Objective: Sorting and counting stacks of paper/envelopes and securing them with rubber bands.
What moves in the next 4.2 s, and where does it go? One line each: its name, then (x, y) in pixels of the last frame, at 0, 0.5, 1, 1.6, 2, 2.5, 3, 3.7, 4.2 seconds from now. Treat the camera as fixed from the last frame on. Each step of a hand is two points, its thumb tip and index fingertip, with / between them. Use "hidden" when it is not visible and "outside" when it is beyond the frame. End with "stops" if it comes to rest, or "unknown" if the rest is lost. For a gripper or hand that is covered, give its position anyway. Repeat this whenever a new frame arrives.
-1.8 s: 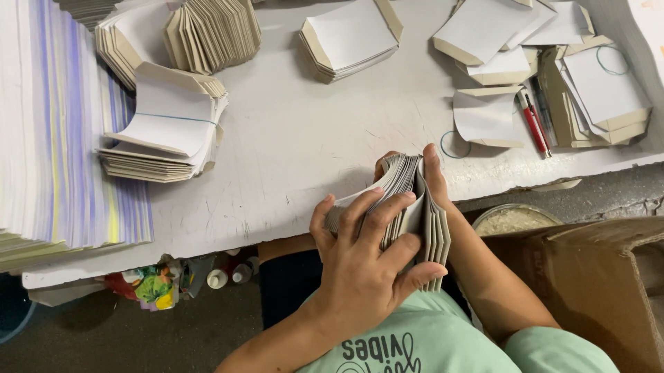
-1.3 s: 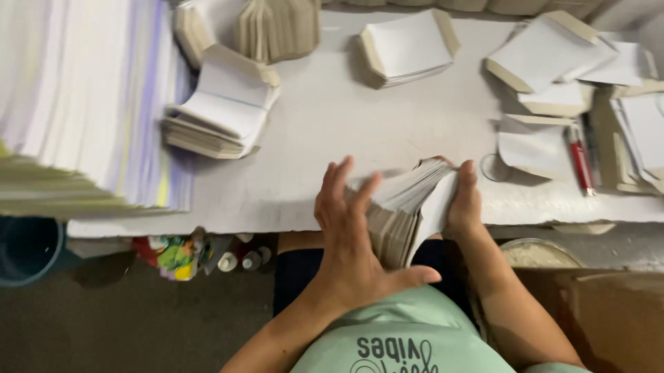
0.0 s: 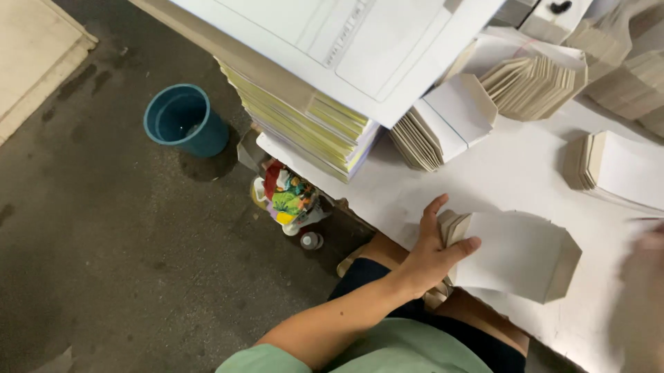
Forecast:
stack of white and tan envelopes: (508, 254) (526, 269) (517, 271) (528, 281) (518, 269) (520, 274) (529, 276) (565, 290) (495, 274)
blue-green rubber band: outside outside outside outside outside outside (616, 306) (546, 261) (515, 241)
left hand: (475, 240)/(445, 196) (487, 269)/(482, 211) (484, 296)/(468, 193) (485, 294)/(485, 203) (475, 274)/(487, 214) (481, 276)/(484, 225) (472, 288)/(493, 215) (471, 294)/(482, 215) (477, 283)/(496, 229)
right hand: (592, 229)/(621, 225) (544, 265)/(575, 231) (521, 300)/(575, 262) (517, 315)/(622, 262) (513, 316)/(603, 254) (652, 339)/(654, 340) (637, 319)/outside (460, 294)/(473, 236) (501, 299)/(525, 244)

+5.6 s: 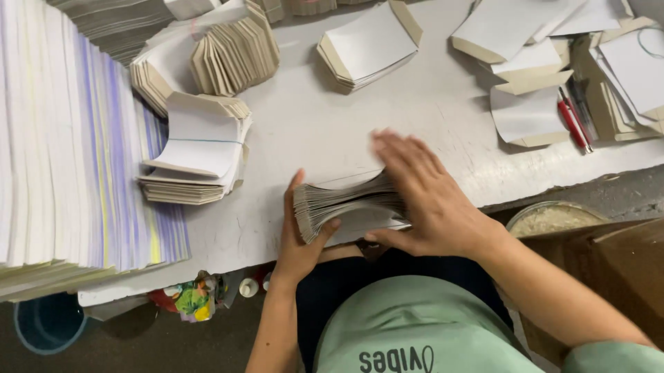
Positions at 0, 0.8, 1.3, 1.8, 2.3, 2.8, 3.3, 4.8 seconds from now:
stack of white and tan envelopes: (197, 148) (197, 148) (185, 152) (243, 179) (269, 190) (277, 186) (276, 204) (327, 221)
blue-green rubber band: (204, 141) (204, 141) (204, 141) (259, 171) (296, 203) (291, 204) hidden (415, 172)
left hand: (339, 220)/(293, 171) (305, 207)/(300, 193) (305, 213)/(297, 196) (258, 213)/(243, 196) (269, 207)/(235, 184) (260, 199)/(240, 169) (250, 206)/(257, 194) (282, 197)/(295, 178)

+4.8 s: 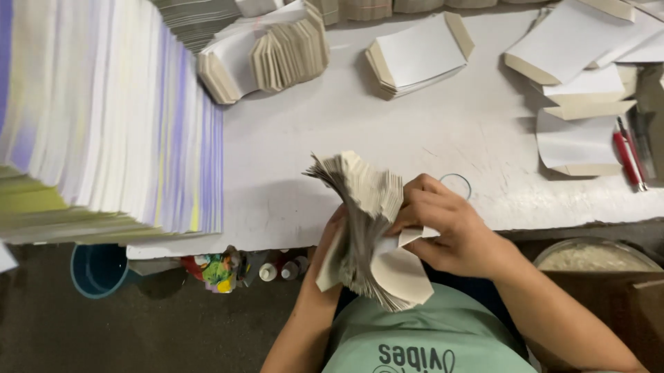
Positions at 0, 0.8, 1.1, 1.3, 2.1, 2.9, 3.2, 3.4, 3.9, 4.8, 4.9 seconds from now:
stack of white and tan envelopes: (368, 228) (378, 174) (368, 164) (370, 161) (303, 197) stops
small stack of white and tan envelopes: hidden hidden hidden hidden (308, 241) (292, 261) (273, 243) (288, 247) (327, 260) (320, 250) (355, 278)
left hand: (323, 198)/(337, 182) (357, 180)/(336, 158) (341, 169)/(330, 153) (335, 168)/(332, 152) (236, 240)/(320, 190) (253, 275)/(295, 202) (230, 254)/(272, 189) (224, 258)/(292, 198) (326, 281)/(364, 234) (303, 266)/(347, 209) (339, 288)/(375, 230)
right hand: (402, 247)/(396, 223) (445, 170)/(441, 139) (413, 222)/(401, 203) (418, 220)/(406, 203) (324, 339)/(315, 266) (295, 327)/(292, 228) (335, 290)/(332, 248) (393, 201)/(382, 176) (329, 280)/(340, 239) (351, 296)/(357, 260) (357, 245)/(352, 206)

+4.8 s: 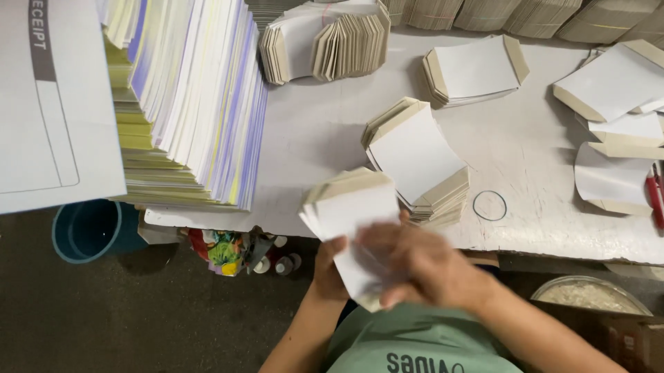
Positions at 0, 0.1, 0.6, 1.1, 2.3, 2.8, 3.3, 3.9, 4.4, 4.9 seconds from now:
small stack of white and tan envelopes: (355, 233) (386, 266) (339, 234) (375, 255) (401, 275) (338, 226) (332, 222) (334, 219) (316, 250) (307, 237)
left hand: (341, 244)/(383, 200) (374, 271)/(408, 225) (334, 251)/(349, 190) (366, 285)/(406, 231) (394, 300)/(421, 237) (339, 243)/(365, 211) (329, 236)/(347, 193) (327, 232)/(342, 179) (298, 273)/(324, 202) (312, 270)/(311, 190)
right hand: (379, 283)/(392, 248) (389, 235)/(394, 195) (438, 217)/(441, 203) (373, 196)/(388, 163) (394, 226)/(413, 178) (393, 274)/(411, 255) (401, 272)/(407, 241) (437, 222)/(442, 210) (328, 276)/(314, 233) (334, 332)/(332, 279)

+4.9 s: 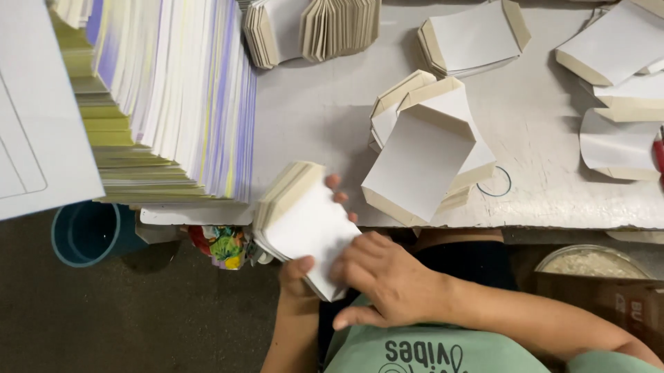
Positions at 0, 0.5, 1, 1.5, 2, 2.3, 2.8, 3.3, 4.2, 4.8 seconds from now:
small stack of white and tan envelopes: (309, 228) (311, 218) (341, 224) (412, 270) (400, 255) (349, 218) (372, 226) (369, 226) (398, 262) (377, 265)
left hand: (315, 262)/(310, 179) (302, 225)/(311, 180) (320, 233)/(361, 182) (409, 289)/(428, 241) (399, 278)/(415, 219) (343, 236)/(353, 173) (351, 234)/(388, 200) (363, 240)/(385, 179) (385, 261)/(423, 230) (377, 272)/(391, 231)
right hand: (340, 323)/(337, 270) (394, 229)/(403, 212) (380, 291)/(394, 268) (431, 238)/(441, 181) (438, 204)/(439, 162) (450, 211)/(453, 195) (413, 255)/(419, 252) (396, 311)/(410, 291) (385, 215)/(383, 184) (389, 213)/(384, 167)

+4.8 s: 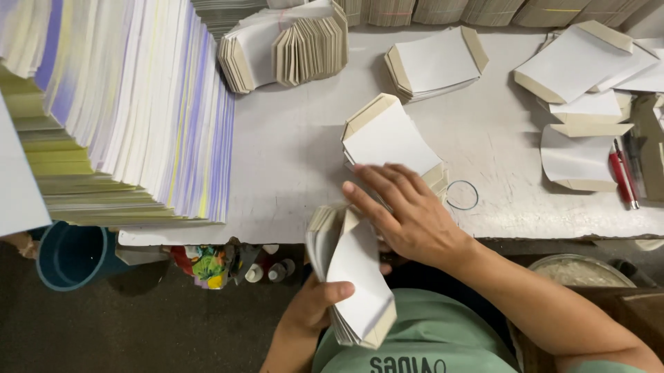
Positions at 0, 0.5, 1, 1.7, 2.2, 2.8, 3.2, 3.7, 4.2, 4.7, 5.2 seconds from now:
small stack of white and tan envelopes: (353, 278) (310, 238) (326, 226) (323, 236) (367, 275) (313, 257) (318, 241) (305, 234) (366, 258) (318, 231) (322, 224)
left hand: (350, 285)/(367, 242) (293, 253)/(324, 193) (298, 252)/(330, 187) (315, 262)/(338, 184) (353, 267)/(385, 255) (312, 275)/(330, 216) (302, 243)/(322, 197) (293, 247)/(303, 187) (336, 250)/(373, 238) (313, 248)/(311, 172) (295, 232)/(332, 184)
right hand: (362, 225)/(351, 180) (397, 232)/(391, 200) (345, 298)/(363, 281) (376, 284)/(375, 248) (341, 228)/(343, 193) (374, 200)/(361, 156) (405, 183)/(400, 162) (412, 73)/(409, 55) (346, 194)/(337, 172) (364, 306)/(360, 261) (391, 237)/(400, 215)

